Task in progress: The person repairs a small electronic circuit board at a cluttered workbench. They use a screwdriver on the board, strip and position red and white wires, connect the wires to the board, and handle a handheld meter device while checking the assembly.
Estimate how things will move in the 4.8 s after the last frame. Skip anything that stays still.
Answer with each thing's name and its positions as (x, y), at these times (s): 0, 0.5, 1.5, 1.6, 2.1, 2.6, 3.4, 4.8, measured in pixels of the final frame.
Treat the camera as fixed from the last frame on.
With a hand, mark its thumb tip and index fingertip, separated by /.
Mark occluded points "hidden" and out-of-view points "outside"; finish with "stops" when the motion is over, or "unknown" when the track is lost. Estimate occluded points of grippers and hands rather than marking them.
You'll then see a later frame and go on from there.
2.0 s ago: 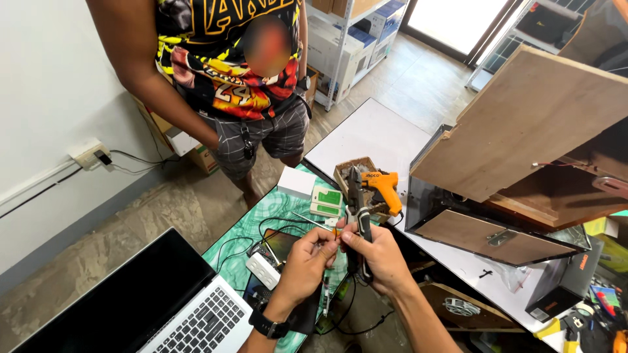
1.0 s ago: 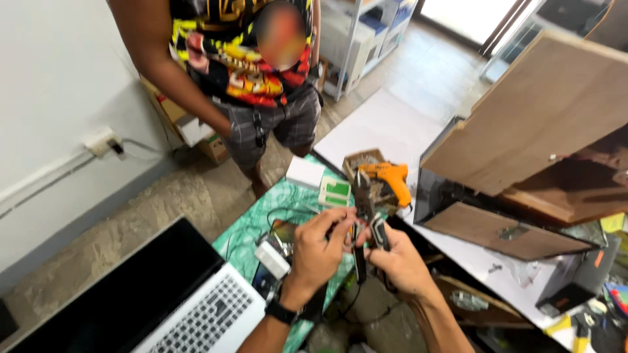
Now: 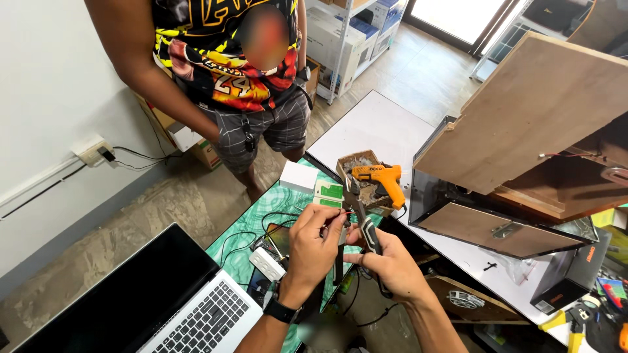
black and grey wire stripper pliers: (355, 216) (355, 218) (314, 238) (309, 239) (322, 234) (306, 237) (319, 258) (307, 258)
thin red and white wires: (344, 214) (344, 218) (302, 246) (300, 244) (290, 251) (292, 263) (285, 255) (298, 257)
left hand: (342, 216)/(341, 211) (342, 220)/(342, 211) (299, 231)/(314, 243) (294, 230)/(307, 240) (279, 238)/(287, 259) (283, 280)/(294, 278) (291, 255)/(289, 253) (295, 255)/(295, 263)
right hand: (355, 257)/(349, 244) (352, 259)/(347, 245) (315, 283)/(312, 274) (308, 282)/(303, 270) (308, 270)/(305, 253) (294, 266)/(300, 254) (315, 298)/(319, 249) (308, 301)/(306, 252)

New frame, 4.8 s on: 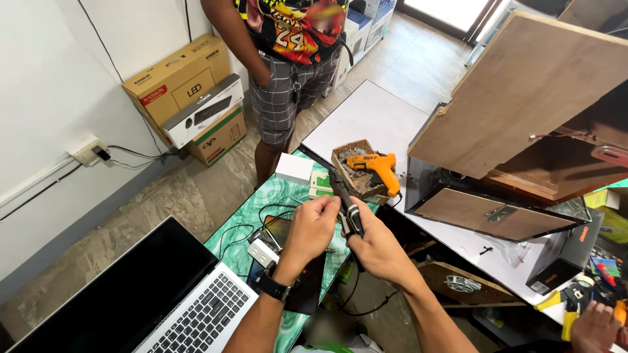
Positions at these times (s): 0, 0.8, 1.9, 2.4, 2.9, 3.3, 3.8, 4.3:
black and grey wire stripper pliers: (346, 204) (338, 230) (371, 213) (371, 213) hidden hidden hidden hidden
thin red and white wires: (339, 203) hidden (369, 191) (384, 180) (382, 183) (390, 180) (395, 182) (391, 186)
left hand: (337, 200)/(335, 209) (327, 214)/(329, 227) (367, 190)/(372, 194) (380, 177)/(382, 184) (395, 178)/(391, 178) (397, 178)/(396, 184) (404, 182)/(402, 181) (401, 186)/(398, 186)
right hand: (350, 239)/(345, 199) (331, 241)/(340, 213) (379, 186)/(383, 190) (400, 182)/(399, 164) (402, 172)/(411, 183) (410, 179)/(412, 164) (426, 168)/(433, 177) (418, 175)/(420, 171)

